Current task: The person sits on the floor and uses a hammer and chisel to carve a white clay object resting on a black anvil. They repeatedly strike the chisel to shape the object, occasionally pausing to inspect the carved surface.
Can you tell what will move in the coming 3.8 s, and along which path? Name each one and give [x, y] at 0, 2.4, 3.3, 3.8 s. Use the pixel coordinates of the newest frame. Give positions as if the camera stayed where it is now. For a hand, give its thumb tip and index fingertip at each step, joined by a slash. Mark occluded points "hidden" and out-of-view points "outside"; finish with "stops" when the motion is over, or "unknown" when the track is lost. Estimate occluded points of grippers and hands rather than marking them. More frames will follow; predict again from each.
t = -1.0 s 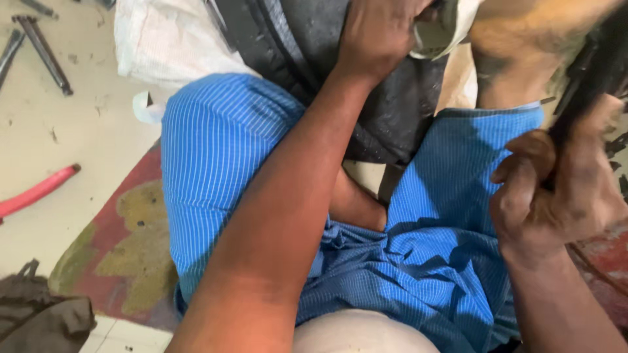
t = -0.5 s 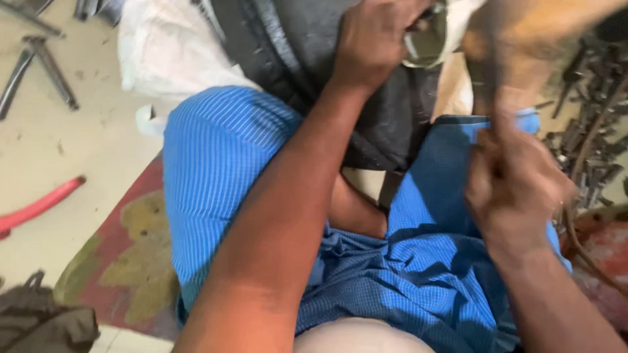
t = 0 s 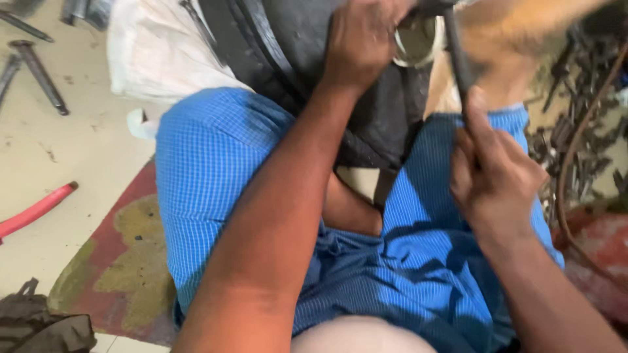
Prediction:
metal hammer with dark handle: [458, 64] [479, 47] [473, 53] [473, 58]
right hand: [470, 139]/[483, 96] [509, 103]/[526, 67] [498, 114]/[512, 66] [488, 127]/[502, 82]

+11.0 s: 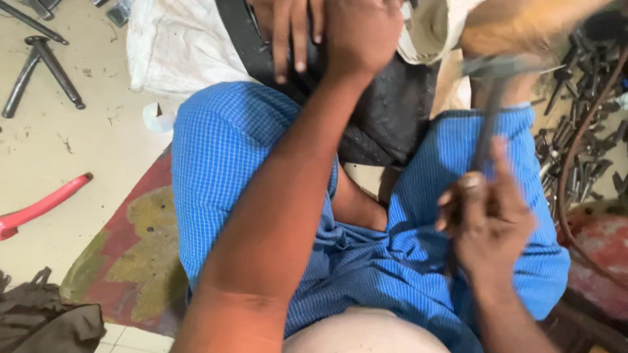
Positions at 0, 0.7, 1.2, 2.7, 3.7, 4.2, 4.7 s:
metal hammer with dark handle: [486, 137] [413, 185] [405, 188] [401, 157] [401, 154] [398, 171] [403, 178]
left hand: outside/[386, 4] [444, 77]/outside [417, 80]/outside [109, 115]/[110, 93] outside outside [303, 35]/outside
right hand: [473, 172]/[494, 136] [403, 218]/[417, 187] [396, 217]/[404, 184] [406, 177]/[391, 164] [403, 170]/[383, 175] [403, 191]/[382, 190] [402, 196]/[390, 181]

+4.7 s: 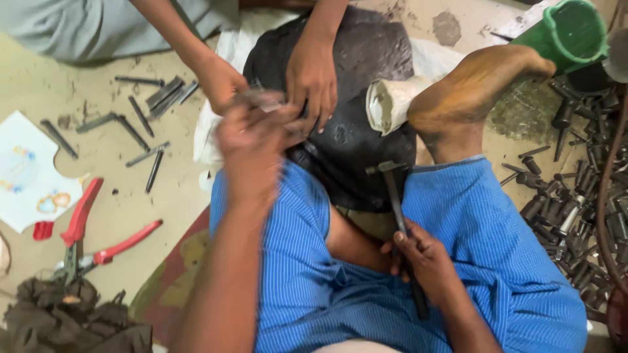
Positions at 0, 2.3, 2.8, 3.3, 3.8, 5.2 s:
metal hammer with dark handle: [399, 218] [411, 106] [395, 107] [392, 105] [415, 103] [371, 100]
small steel chisel: [263, 101] hidden hidden [363, 97] [360, 93] [356, 97]
right hand: [399, 233]/[390, 222] [445, 142]/[430, 106] [432, 144]/[413, 109] [422, 142]/[407, 109] [429, 125]/[426, 95] [415, 141]/[388, 105]

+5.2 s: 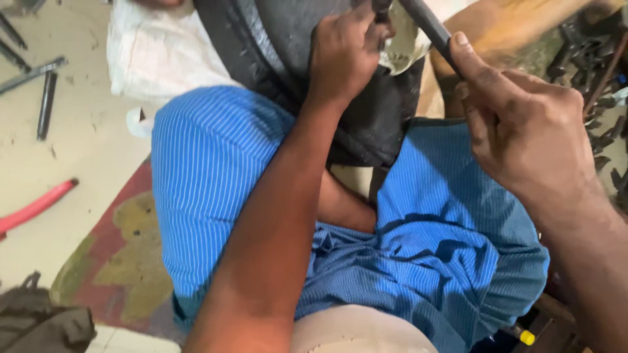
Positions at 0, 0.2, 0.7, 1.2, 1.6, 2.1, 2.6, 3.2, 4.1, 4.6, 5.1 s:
metal hammer with dark handle: [433, 29] [489, 25] [538, 28] [522, 29] [471, 38] [467, 44] [470, 45] [511, 61] [513, 75] [538, 79] [496, 61]
small steel chisel: [382, 18] [393, 16] [403, 12] [404, 17] [400, 18] [397, 19] [404, 14] [414, 15] hidden hidden [396, 22]
left hand: [383, 29]/[376, 11] [386, 25]/[384, 15] [405, 30]/[392, 22] [409, 21]/[400, 23] [416, 18]/[408, 22] [411, 20]/[410, 18] [414, 23]/[413, 16] [401, 18]/outside [385, 24]/[380, 16] unknown
right hand: [480, 104]/[465, 42] [501, 87]/[502, 27] [526, 98]/[532, 32] [522, 106]/[533, 46] [506, 121]/[509, 56] [500, 123]/[498, 71] [502, 133]/[509, 75] [496, 125]/[509, 78] [501, 125]/[535, 90] [496, 131]/[522, 86] [504, 115]/[522, 68]

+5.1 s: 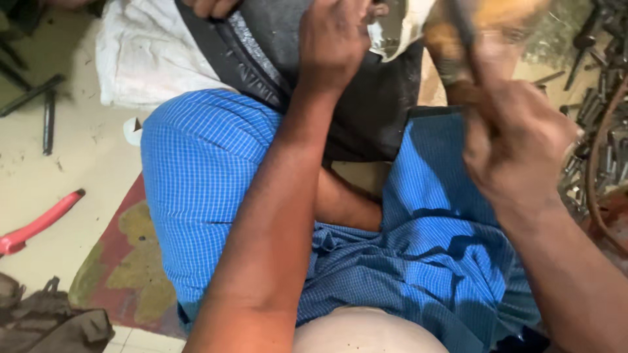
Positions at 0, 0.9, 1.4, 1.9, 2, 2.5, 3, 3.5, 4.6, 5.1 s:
metal hammer with dark handle: [465, 34] [451, 27] [480, 32] [493, 22] [426, 32] [464, 28] [504, 25] [425, 35] [502, 21] [525, 3]
small steel chisel: [376, 8] [375, 5] [375, 4] outside outside hidden hidden hidden outside outside
right hand: [483, 90]/[488, 38] [469, 86]/[470, 31] [482, 94]/[494, 42] [482, 97]/[477, 54] [483, 104]/[475, 53] [484, 99]/[478, 50] [496, 97]/[496, 57] [484, 106]/[482, 60] [485, 92]/[471, 37] [491, 83]/[477, 34]

